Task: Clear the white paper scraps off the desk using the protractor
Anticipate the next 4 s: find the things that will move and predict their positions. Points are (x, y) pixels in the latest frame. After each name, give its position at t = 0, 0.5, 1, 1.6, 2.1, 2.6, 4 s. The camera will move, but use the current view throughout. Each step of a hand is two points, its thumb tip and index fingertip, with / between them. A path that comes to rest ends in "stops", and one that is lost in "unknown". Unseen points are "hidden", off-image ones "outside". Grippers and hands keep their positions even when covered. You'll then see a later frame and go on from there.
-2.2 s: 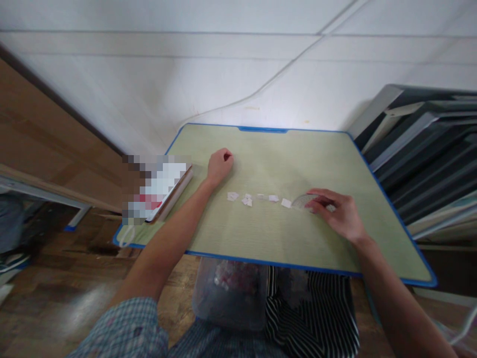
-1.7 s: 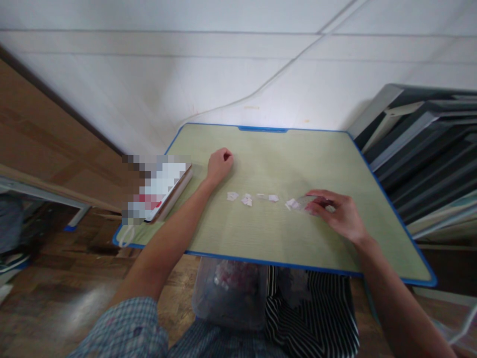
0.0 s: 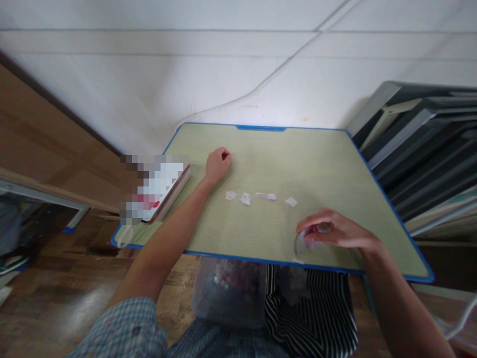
clear plastic protractor: (306, 243) (308, 248) (308, 246) (307, 206) (309, 202) (308, 204) (308, 232)
larger white paper scrap: (291, 202) (291, 202) (291, 202) (291, 202) (291, 202) (291, 208) (296, 248)
right hand: (304, 239)/(298, 237) (308, 243)/(299, 240) (308, 240)/(300, 239) (312, 206)/(308, 198) (312, 203)/(309, 194) (312, 204)/(310, 196) (308, 229)/(299, 226)

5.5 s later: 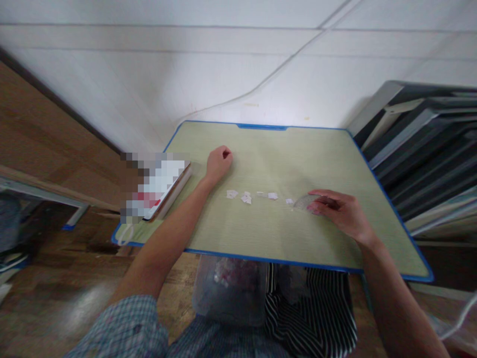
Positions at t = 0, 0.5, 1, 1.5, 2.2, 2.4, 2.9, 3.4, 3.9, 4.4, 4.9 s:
clear plastic protractor: (306, 203) (307, 222) (309, 238) (310, 245) (307, 208) (315, 195) (310, 198) (302, 203) (298, 208) (268, 218) (255, 234)
right hand: (311, 205)/(307, 195) (309, 220)/(302, 215) (308, 236)/(302, 236) (311, 244)/(303, 243) (311, 211)/(306, 201) (319, 196)/(317, 187) (313, 201)/(312, 191) (306, 205)/(303, 195) (304, 209)/(302, 200) (274, 218)/(269, 210) (260, 233)/(252, 225)

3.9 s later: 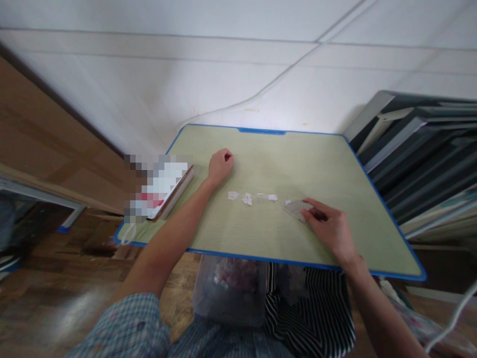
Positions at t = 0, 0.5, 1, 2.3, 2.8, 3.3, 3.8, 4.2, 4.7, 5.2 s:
clear plastic protractor: (297, 210) (268, 220) (255, 235) (253, 249) (258, 237) (302, 195) (303, 204) (304, 204) (303, 205) (303, 208)
small square white paper scrap: (288, 202) (288, 202) (288, 202) (288, 202) (288, 202) (288, 202) (288, 202) (289, 208) (289, 207) (289, 212)
right hand: (302, 210)/(301, 202) (274, 220)/(269, 211) (260, 234)/(252, 226) (257, 250)/(248, 243) (266, 234)/(256, 228) (309, 196)/(305, 188) (309, 204)/(303, 196) (311, 204)/(305, 197) (308, 206)/(303, 197) (309, 207)/(301, 200)

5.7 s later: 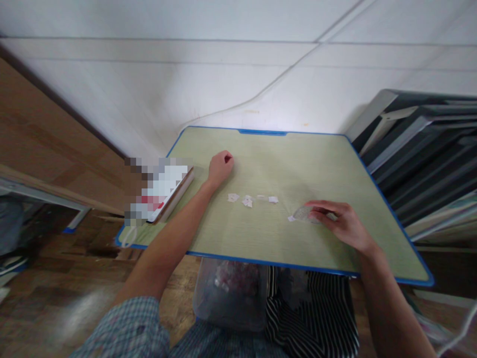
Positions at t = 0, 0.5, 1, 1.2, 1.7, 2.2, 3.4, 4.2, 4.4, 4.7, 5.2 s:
clear plastic protractor: (306, 214) (308, 230) (309, 231) (308, 234) (309, 243) (311, 248) (311, 252) (307, 239) stops
small square white paper scrap: (291, 219) (294, 238) (295, 241) (296, 247) (300, 257) (304, 266) stops
right hand: (311, 213)/(303, 208) (310, 225)/(301, 223) (308, 226)/(299, 224) (307, 230)/(299, 228) (309, 236)/(301, 236) (309, 243)/(301, 243) (310, 247)/(302, 245) (307, 237)/(300, 233) stops

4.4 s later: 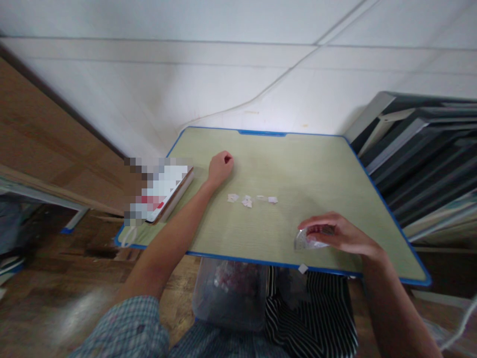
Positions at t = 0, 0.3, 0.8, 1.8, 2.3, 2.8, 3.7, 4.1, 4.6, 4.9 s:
clear plastic protractor: (306, 240) (306, 239) (307, 240) (309, 248) (305, 235) (315, 196) (295, 202) (288, 209) (265, 227) (260, 235)
right hand: (306, 237)/(298, 234) (306, 237)/(299, 234) (306, 237)/(299, 233) (308, 244)/(301, 243) (308, 232)/(299, 227) (318, 202)/(317, 187) (302, 207)/(295, 195) (297, 213)/(289, 200) (276, 230)/(265, 217) (271, 237)/(258, 226)

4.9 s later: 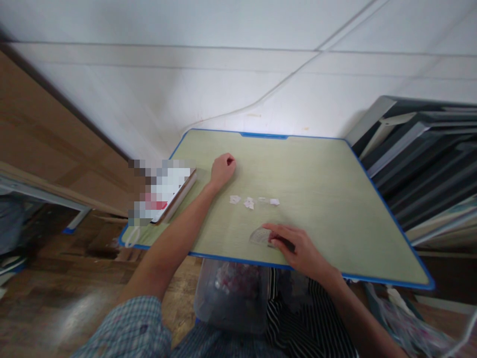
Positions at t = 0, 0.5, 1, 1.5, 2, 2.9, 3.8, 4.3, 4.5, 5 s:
clear plastic protractor: (262, 237) (266, 232) (258, 253) (258, 254) (258, 254) (258, 255) (260, 258) (261, 249) (262, 240) (294, 197)
right hand: (273, 239)/(260, 227) (276, 236)/(265, 223) (272, 254)/(256, 244) (271, 256)/(256, 247) (271, 256)/(256, 245) (271, 254)/(255, 246) (273, 257)/(257, 253) (274, 251)/(259, 243) (275, 246)/(261, 233) (301, 199)/(294, 188)

